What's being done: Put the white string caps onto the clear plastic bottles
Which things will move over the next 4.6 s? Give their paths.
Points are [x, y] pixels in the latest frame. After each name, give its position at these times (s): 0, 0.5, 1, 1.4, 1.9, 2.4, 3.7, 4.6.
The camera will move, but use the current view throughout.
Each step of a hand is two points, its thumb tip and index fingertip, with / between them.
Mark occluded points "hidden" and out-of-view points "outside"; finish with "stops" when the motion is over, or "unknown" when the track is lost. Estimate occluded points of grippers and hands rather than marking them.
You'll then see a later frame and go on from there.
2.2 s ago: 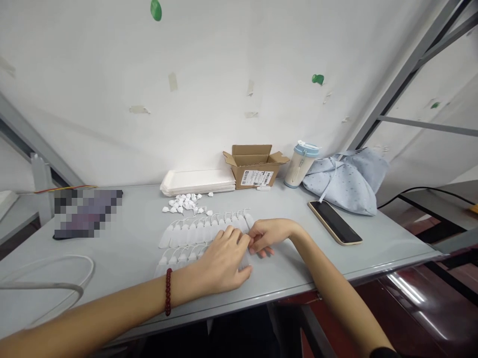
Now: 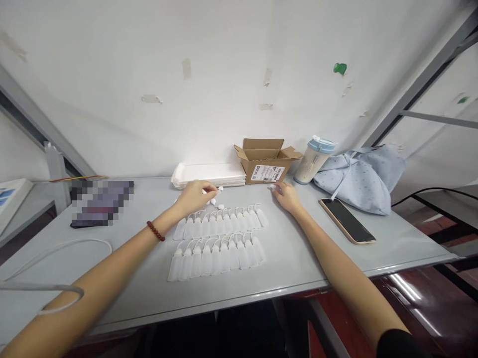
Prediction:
clear plastic bottle: [272, 186] [237, 210] [233, 216] [232, 218] [233, 221] [235, 222] [237, 219] [252, 205]
white string cap: [217, 189] [218, 206] [225, 214] [227, 216] [229, 219] [230, 219] [231, 218] [216, 201]
left hand: [217, 193]/[218, 197] [221, 210]/[223, 214] [225, 218]/[229, 220] [227, 218]/[231, 221] [231, 222]/[232, 224] [232, 223]/[231, 225] [234, 220]/[234, 221] [213, 200]/[219, 204]
right hand: [274, 189]/[272, 186] [240, 212]/[238, 205] [238, 221]/[234, 212] [237, 224]/[232, 215] [237, 226]/[229, 219] [237, 228]/[230, 220] [237, 225]/[229, 216] [248, 205]/[248, 201]

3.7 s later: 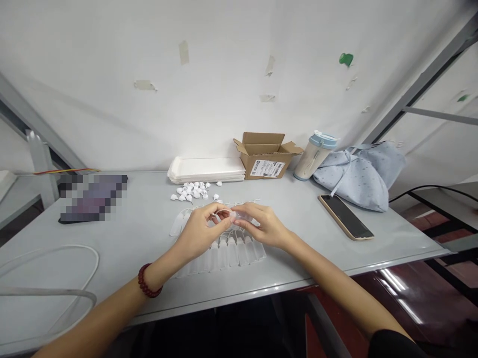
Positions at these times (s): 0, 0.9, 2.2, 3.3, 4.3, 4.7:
clear plastic bottle: [239, 215] [253, 200] [226, 203] [230, 207] stops
white string cap: [231, 214] [215, 196] [217, 198] [221, 204] stops
left hand: [234, 216]/[234, 217] [212, 196]/[217, 199] [218, 198]/[218, 199] [225, 208]/[225, 205] [226, 207]/[226, 212] [225, 210]/[227, 208]
right hand: [237, 222]/[229, 212] [248, 200]/[248, 197] [223, 207]/[220, 201] [225, 212]/[225, 205] stops

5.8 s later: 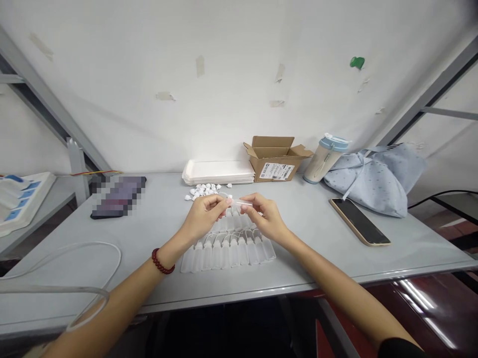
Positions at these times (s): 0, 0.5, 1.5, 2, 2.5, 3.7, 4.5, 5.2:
clear plastic bottle: [241, 203] [242, 204] [243, 202] [243, 203] [243, 205] [243, 205] [257, 185] [262, 186]
white string cap: [229, 201] [230, 201] [232, 203] [231, 204] [233, 206] [234, 208] [247, 186] [254, 186]
left hand: [232, 200]/[227, 213] [231, 201]/[230, 212] [236, 206]/[234, 206] [233, 201]/[235, 216] [235, 208]/[235, 219] [238, 210]/[234, 221] [215, 194]/[227, 196] [229, 185]/[233, 185]
right hand: [242, 206]/[240, 204] [243, 205]/[240, 200] [246, 201]/[241, 196] [244, 204]/[241, 199] [245, 202]/[243, 204] [244, 205]/[244, 206] [265, 188]/[260, 182] [271, 198]/[279, 207]

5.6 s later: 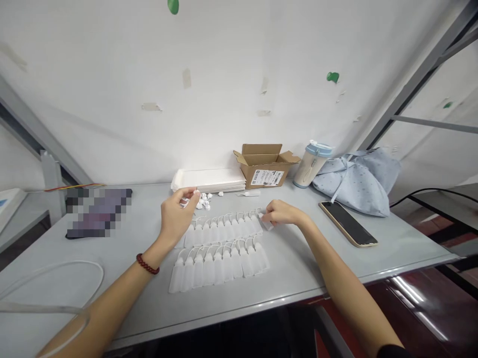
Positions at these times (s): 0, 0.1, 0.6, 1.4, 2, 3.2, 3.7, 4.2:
clear plastic bottle: [267, 222] [268, 220] [255, 208] [240, 225] [240, 217] stops
white string cap: [196, 192] [197, 193] [214, 204] [229, 215] [229, 217] stops
left hand: [199, 193]/[199, 191] [199, 193]/[199, 192] [215, 202]/[218, 206] [231, 212]/[234, 217] [233, 219]/[232, 216] [232, 217]/[231, 223] [234, 217]/[232, 232] [233, 217]/[229, 234]
right hand: [266, 220]/[274, 225] [265, 219]/[274, 224] [253, 204]/[256, 209] [239, 221]/[233, 226] [240, 209]/[241, 212] [242, 207]/[239, 214] [240, 209]/[239, 217] [238, 214]/[237, 214]

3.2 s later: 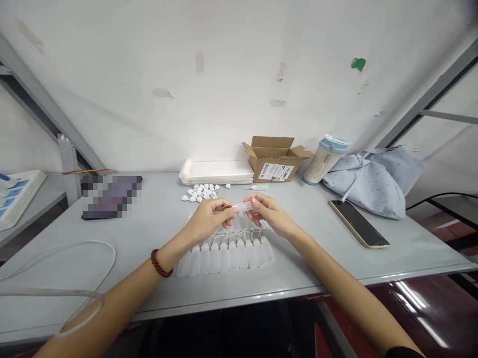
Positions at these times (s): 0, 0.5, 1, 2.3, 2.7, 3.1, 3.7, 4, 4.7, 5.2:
clear plastic bottle: [244, 207] [244, 208] [245, 208] [244, 211] [243, 210] [243, 214] [258, 190] stops
white string cap: [235, 208] [235, 210] [236, 210] [237, 214] [236, 213] [236, 218] [251, 190] [252, 192] [254, 190] [254, 188]
left hand: [240, 209]/[238, 214] [241, 209]/[239, 223] [241, 208]/[236, 225] [240, 218]/[229, 228] [240, 213]/[226, 229] [239, 220]/[224, 230] [209, 196]/[214, 199] [211, 201]/[218, 202] stops
right hand: [250, 199]/[247, 206] [248, 201]/[247, 209] [246, 206]/[244, 206] [246, 203]/[247, 211] [249, 201]/[246, 207] [246, 203]/[249, 215] [262, 190]/[261, 190] [264, 193]/[263, 190] stops

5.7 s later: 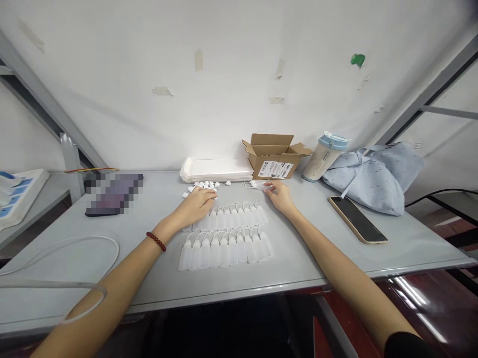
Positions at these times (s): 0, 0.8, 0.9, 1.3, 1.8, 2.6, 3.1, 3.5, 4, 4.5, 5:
clear plastic bottle: [262, 215] [262, 215] [262, 215] [262, 215] [262, 215] [263, 214] [262, 206] [250, 203] [244, 206] stops
white string cap: hidden hidden hidden hidden hidden [217, 194] [221, 196] [231, 198] [231, 198] stops
left hand: [212, 199]/[220, 199] [213, 199]/[219, 199] [213, 199]/[219, 198] [212, 199]/[219, 201] [214, 194]/[221, 193] [217, 195]/[225, 196] [223, 196]/[225, 197] [232, 199]/[232, 190] [233, 198]/[232, 195] [234, 200]/[235, 201] [234, 200]/[232, 202]
right hand: [267, 191]/[263, 187] [267, 190]/[261, 185] [267, 190]/[261, 185] [267, 190]/[264, 187] [264, 210]/[272, 214] [262, 211]/[274, 216] [262, 207]/[272, 212] [246, 205]/[254, 207] [241, 211]/[247, 209] [242, 210]/[243, 206] [243, 209]/[243, 206]

